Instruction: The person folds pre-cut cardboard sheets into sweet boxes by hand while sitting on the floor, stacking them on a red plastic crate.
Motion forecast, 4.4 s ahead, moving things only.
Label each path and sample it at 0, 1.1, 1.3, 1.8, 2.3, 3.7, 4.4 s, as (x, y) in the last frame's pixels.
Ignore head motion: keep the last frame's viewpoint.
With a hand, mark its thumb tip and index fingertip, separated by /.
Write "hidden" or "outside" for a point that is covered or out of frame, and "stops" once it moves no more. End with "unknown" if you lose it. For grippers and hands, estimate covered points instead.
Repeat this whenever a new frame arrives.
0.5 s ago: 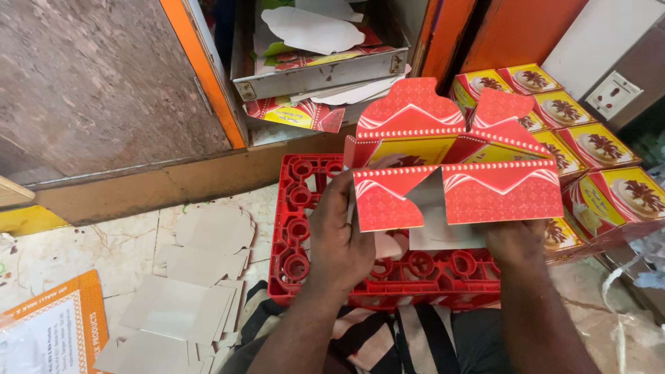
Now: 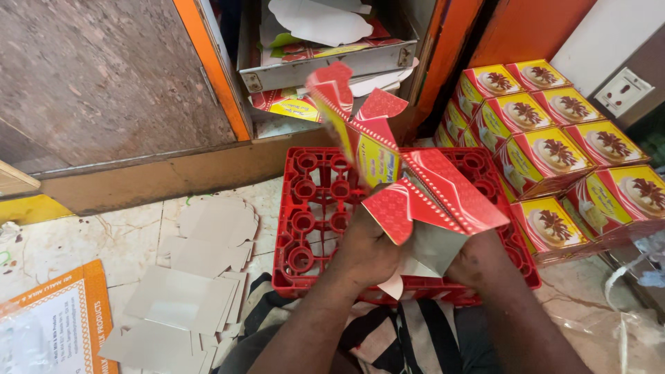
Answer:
red and yellow cardboard sweet box blank: (403, 182) (381, 185) (387, 190) (401, 205) (404, 200) (365, 225) (378, 253)
left hand: (406, 218)/(411, 196) (318, 164)/(281, 142) (347, 174)/(307, 140) (403, 203)/(386, 166) (411, 216)/(404, 187) (354, 208)/(333, 177) (371, 208)/(367, 197)
right hand: (428, 225)/(424, 201) (437, 241)/(414, 204) (434, 201)/(423, 195) (452, 199)/(453, 194) (443, 212)/(445, 205) (419, 218)/(420, 207) (415, 217)/(416, 213)

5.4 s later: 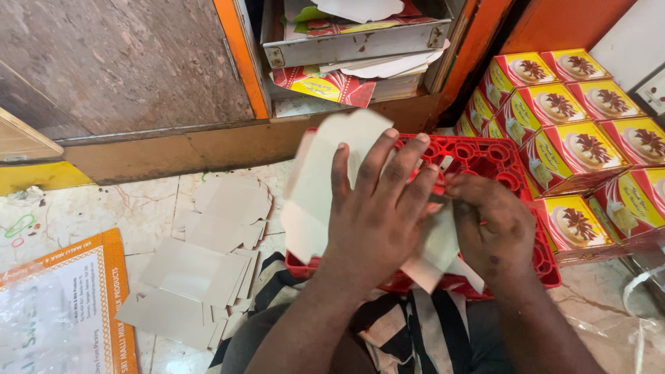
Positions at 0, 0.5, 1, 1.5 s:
red and yellow cardboard sweet box blank: (400, 213) (438, 141) (483, 143) (486, 142)
left hand: (432, 208)/(424, 174) (434, 205)/(438, 186) (452, 229)/(427, 164) (404, 188)/(397, 169)
right hand: (453, 197)/(455, 189) (454, 202)/(463, 170) (485, 181)/(481, 159) (481, 173)/(493, 158)

